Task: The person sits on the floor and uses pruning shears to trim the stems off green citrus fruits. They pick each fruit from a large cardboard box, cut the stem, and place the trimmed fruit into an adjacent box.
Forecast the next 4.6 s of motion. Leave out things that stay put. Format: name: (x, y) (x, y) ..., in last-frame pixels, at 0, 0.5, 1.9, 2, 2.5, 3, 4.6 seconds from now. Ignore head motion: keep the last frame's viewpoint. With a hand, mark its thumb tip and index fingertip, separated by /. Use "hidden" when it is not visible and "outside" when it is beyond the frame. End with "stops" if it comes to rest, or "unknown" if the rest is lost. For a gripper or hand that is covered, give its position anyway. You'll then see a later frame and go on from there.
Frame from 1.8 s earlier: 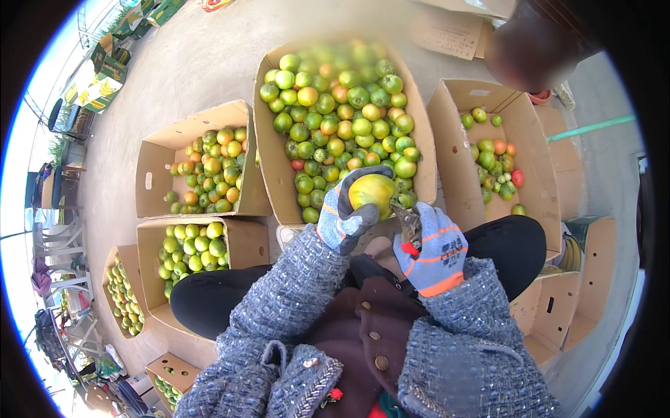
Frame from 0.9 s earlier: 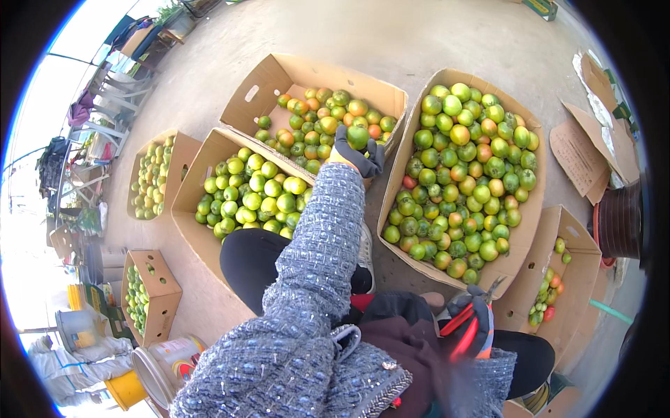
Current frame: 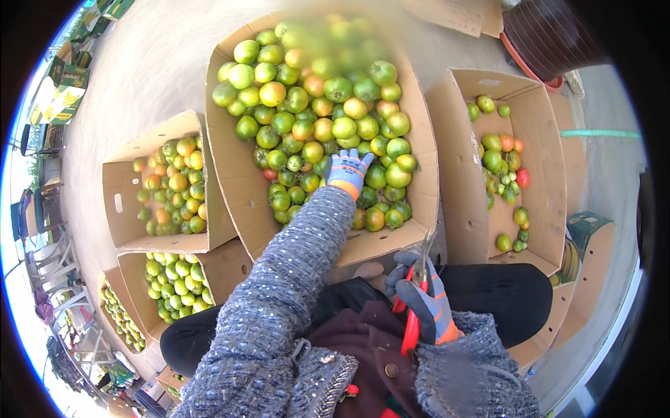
red-handled pruning shears: (418, 284) (398, 284) (397, 286) (400, 283) (401, 276) (416, 285) (397, 287)
dark green round fruit: hidden (357, 228) (244, 187) (188, 179) hidden hidden hidden
left hand: (361, 186)/(366, 157) (327, 203)/(366, 211) (214, 183)/(251, 180) (164, 194)/(180, 189) (155, 184)/(148, 177) (353, 196)/(353, 172) (165, 175)/(164, 172)
right hand: (397, 288)/(400, 258) (387, 292)/(412, 253) (388, 274)/(386, 252) (384, 271)/(384, 248) (382, 276)/(386, 252) (393, 289)/(400, 258) (388, 278)/(395, 256)

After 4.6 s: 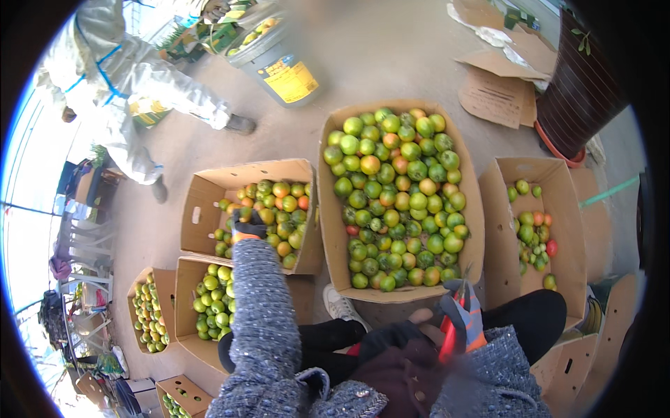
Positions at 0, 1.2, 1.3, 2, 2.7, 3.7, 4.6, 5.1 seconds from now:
red-handled pruning shears: (456, 313) (471, 314) (471, 314) (468, 302) (471, 310) (452, 313) (456, 326) (454, 323)
large yellow-green round fruit: hidden (437, 238) (440, 241) (453, 273) (419, 243) (389, 242) (391, 242) (396, 239)
left hand: (274, 205)/(271, 203) (420, 232)/(443, 222) (419, 233)/(445, 219) (440, 273)/(457, 255) (433, 264)/(396, 211) (374, 227)/(401, 231) (415, 248)/(356, 200) (425, 243)/(401, 214)
right hand: (451, 303)/(457, 290) (461, 309)/(474, 285) (460, 309)/(478, 282) (462, 310)/(481, 288) (468, 301)/(462, 290) (443, 300)/(442, 290) (443, 315)/(445, 299) (443, 310)/(443, 299)

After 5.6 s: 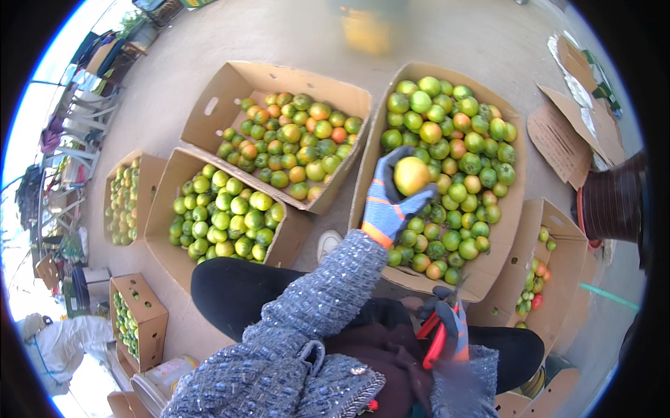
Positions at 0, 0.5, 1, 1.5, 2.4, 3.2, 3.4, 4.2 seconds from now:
red-handled pruning shears: (442, 324) (442, 322) (440, 323) (440, 327) (439, 330) (441, 317) (445, 318) (460, 333)
large yellow-green round fruit: (411, 176) (400, 175) (413, 170) (424, 182) (410, 184) hidden hidden hidden
left hand: (434, 190)/(407, 148) (431, 190)/(397, 145) (437, 182)/(410, 145) (450, 203)/(420, 147) (387, 163)/(435, 177) (342, 83)/(346, 74) (463, 190)/(480, 184) (448, 205)/(448, 227)
right hand: (439, 306)/(438, 291) (437, 306)/(438, 290) (438, 306)/(437, 290) (430, 321)/(433, 299) (437, 315)/(433, 300) (429, 307)/(434, 293) (434, 311)/(440, 296) (453, 327)/(457, 306)

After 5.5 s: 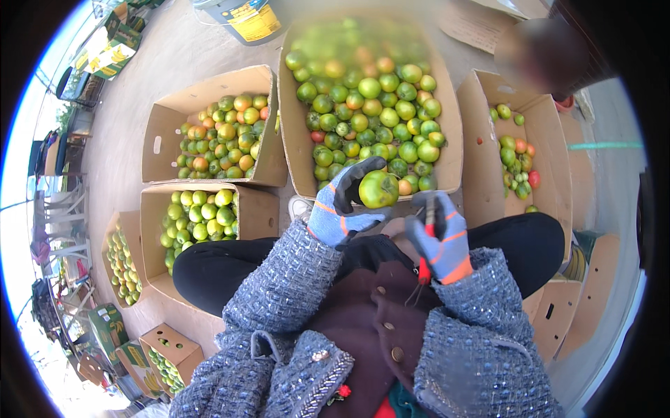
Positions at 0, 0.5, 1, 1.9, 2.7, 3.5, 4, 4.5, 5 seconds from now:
red-handled pruning shears: (428, 236) (422, 216) (429, 216) (439, 218) (416, 220) (443, 203) (441, 207) (433, 208) (428, 214)
yellow-green round fruit: (378, 189) (229, 167) hidden hidden hidden hidden hidden hidden hidden
green round fruit: hidden hidden hidden (381, 141) (388, 192) (156, 258) hidden hidden hidden
yellowish round fruit: hidden hidden hidden hidden hidden hidden hidden (170, 218) (181, 180)
left hand: (391, 217)/(380, 164) (214, 169)/(230, 162) (165, 173)/(161, 172) (388, 129)/(383, 134) (365, 170)/(386, 168) (141, 263)/(149, 253) (196, 218)/(178, 213) (156, 223)/(174, 204) (165, 184)/(187, 164)
right hand: (405, 219)/(417, 192) (416, 201)/(407, 191) (416, 206)/(413, 192) (437, 207)/(428, 192) (415, 227)/(427, 189) (443, 172)/(432, 180) (436, 177)/(431, 186) (419, 206)/(422, 194) (425, 197)/(415, 197)

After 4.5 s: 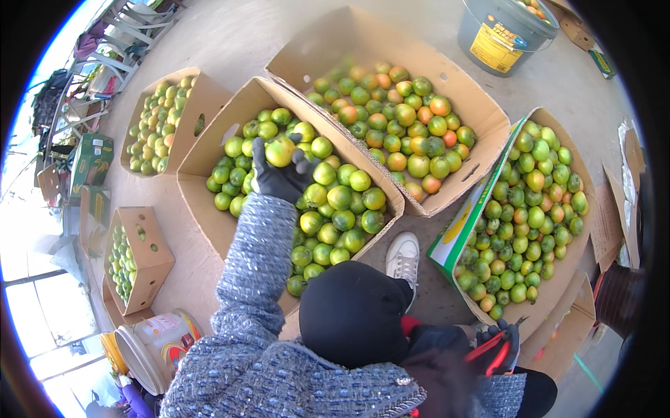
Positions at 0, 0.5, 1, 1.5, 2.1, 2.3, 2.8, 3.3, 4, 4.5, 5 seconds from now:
red-handled pruning shears: (499, 342) (498, 348) (497, 358) (493, 365) (507, 368) (517, 368) (523, 373) (512, 362) (515, 367) (506, 360) (505, 363)
yellowish round fruit: (280, 152) (382, 156) (427, 144) hidden hidden hidden hidden hidden hidden hidden hidden
green round fruit: hidden hidden hidden hidden hidden (507, 233) (547, 312) (529, 340) (523, 304) (402, 189) hidden
left hand: (256, 141)/(297, 138) (354, 136)/(408, 149) (428, 133)/(429, 125) (413, 103)/(416, 94) (468, 207)/(478, 196) (520, 231)/(507, 231) (559, 306)/(555, 294) (516, 361)/(546, 320) (528, 281)/(529, 310) (410, 183)/(400, 172) (496, 261)/(514, 247)
right hand: (494, 333)/(500, 324) (507, 337)/(500, 329) (508, 350)/(499, 336) (503, 355)/(497, 342) (514, 360)/(511, 342) (514, 364)/(521, 344) (521, 369)/(535, 350) (503, 364)/(531, 352) (528, 360)/(524, 344) (521, 352)/(514, 337) (520, 356)/(514, 340)

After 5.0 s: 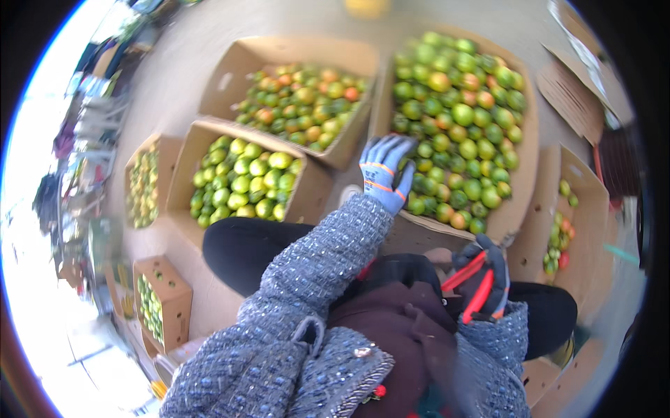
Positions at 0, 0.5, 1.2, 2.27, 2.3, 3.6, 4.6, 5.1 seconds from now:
red-handled pruning shears: (481, 270) (492, 272) (491, 279) (476, 260) (475, 260) (508, 266) (463, 274) (494, 274)
light green round fruit: hidden hidden (472, 184) (470, 217) (471, 218) hidden hidden hidden
small green round fruit: hidden hidden hidden hidden hidden hidden (458, 241) (316, 93)
left hand: (407, 166)/(411, 142) (400, 184)/(402, 160) (468, 167)/(485, 158) (468, 204)/(468, 175) (467, 204)/(468, 175) (446, 227)/(460, 223) (461, 232)/(469, 238) (308, 92)/(324, 90)
right hand: (495, 254)/(480, 239) (495, 262)/(488, 247) (475, 273)/(500, 243) (464, 267)/(494, 244) (462, 268)/(492, 243) (500, 260)/(505, 241) (453, 285)/(473, 262) (477, 268)/(495, 241)

